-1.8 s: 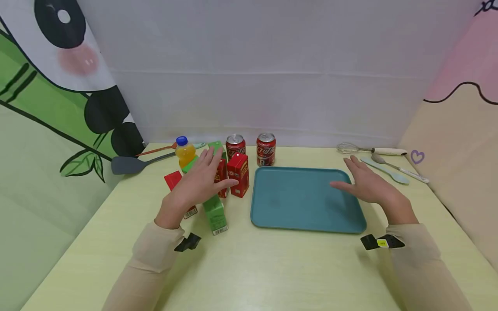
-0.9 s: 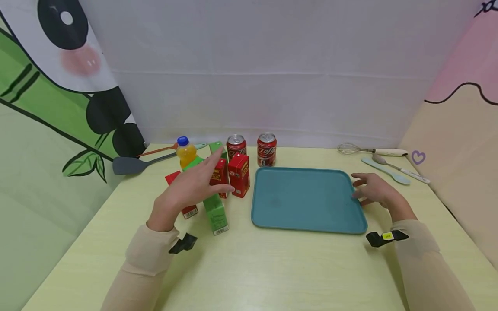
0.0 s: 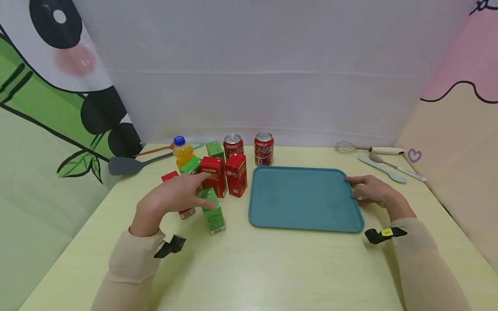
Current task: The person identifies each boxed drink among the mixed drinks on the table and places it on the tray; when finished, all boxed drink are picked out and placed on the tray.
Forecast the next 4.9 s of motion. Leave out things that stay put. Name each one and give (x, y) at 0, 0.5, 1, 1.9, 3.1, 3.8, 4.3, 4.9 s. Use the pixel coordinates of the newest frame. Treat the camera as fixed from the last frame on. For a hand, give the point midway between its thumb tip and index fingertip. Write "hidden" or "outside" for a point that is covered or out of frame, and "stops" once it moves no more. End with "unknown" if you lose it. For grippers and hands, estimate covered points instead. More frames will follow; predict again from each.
green juice carton: (212, 213) (213, 211) (223, 206) (245, 205) (302, 193) (313, 185) (317, 177) (318, 171)
left hand: (209, 191) (214, 200) (219, 198) (239, 206) (294, 192) (304, 183) (306, 175) (307, 171)

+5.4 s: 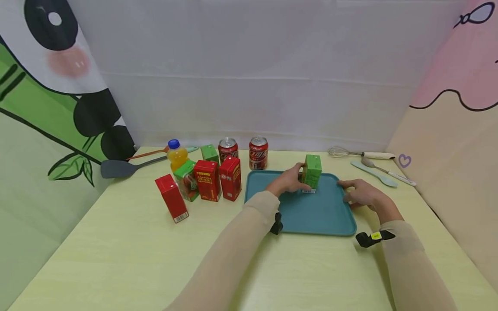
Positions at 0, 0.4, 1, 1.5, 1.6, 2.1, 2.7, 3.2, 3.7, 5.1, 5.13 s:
left hand: (301, 175) (302, 175) (302, 175) (302, 175) (301, 175) (302, 175) (301, 175) (300, 175) (294, 175) (233, 158) (234, 159)

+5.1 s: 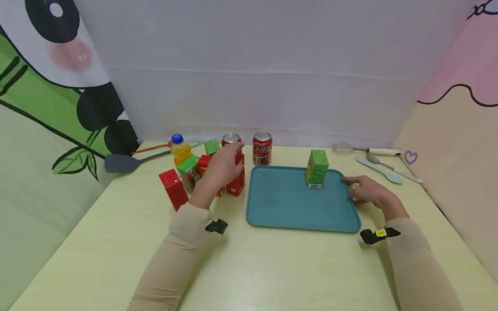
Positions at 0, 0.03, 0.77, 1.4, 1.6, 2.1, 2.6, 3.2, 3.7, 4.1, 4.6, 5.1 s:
red drink carton: (237, 180) (237, 180) (236, 177) (260, 180) (270, 188) (274, 192) (273, 192) (293, 188) (326, 194) (327, 193) (326, 192) (324, 189)
left hand: (237, 154) (237, 155) (236, 165) (257, 167) (267, 175) (271, 179) (264, 193) (283, 191) (312, 195) (309, 201) stops

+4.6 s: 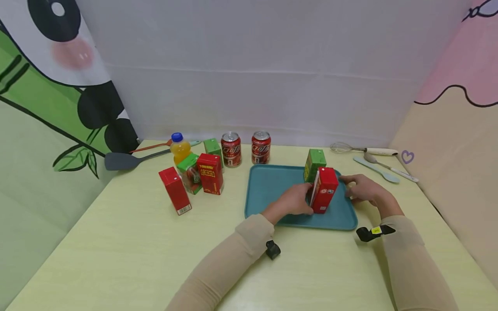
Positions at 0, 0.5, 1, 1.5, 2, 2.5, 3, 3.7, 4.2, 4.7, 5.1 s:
red drink carton: (210, 174) (210, 174) (210, 174) (210, 174) (210, 174) (210, 174) (210, 174) (213, 174) (217, 176) (230, 178) (233, 181)
left hand: (306, 198) (305, 196) (305, 196) (299, 192) (271, 175) (230, 156) (216, 152) (214, 162) (214, 162) (225, 162) (229, 168)

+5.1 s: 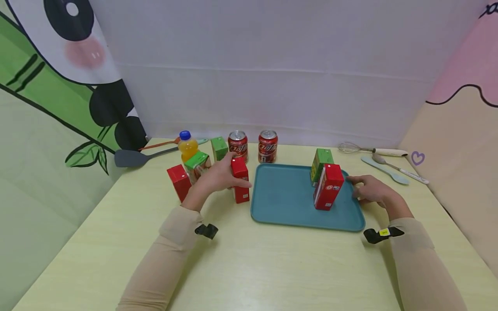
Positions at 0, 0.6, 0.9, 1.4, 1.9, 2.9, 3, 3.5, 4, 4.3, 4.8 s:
red drink carton: (240, 180) (240, 179) (240, 177) (253, 174) (291, 189) (307, 187) stops
left hand: (235, 167) (235, 182) (234, 180) (246, 175) (281, 191) (296, 189) (297, 188) (299, 187) (299, 185) (298, 188) (286, 176)

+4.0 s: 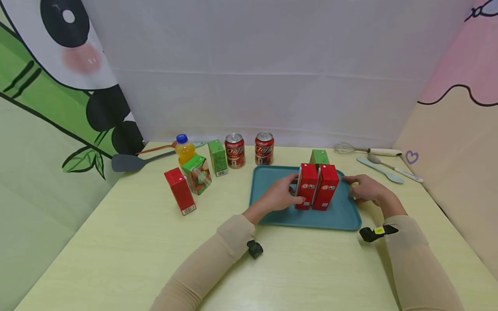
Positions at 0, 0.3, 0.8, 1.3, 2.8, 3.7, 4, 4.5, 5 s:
green juice carton: (218, 158) (218, 158) (218, 158) (218, 158) (218, 150) (234, 164) (240, 168) stops
left hand: (296, 186) (295, 189) (283, 177) (234, 142) (210, 145) (227, 154) (234, 160) (235, 169) (236, 172)

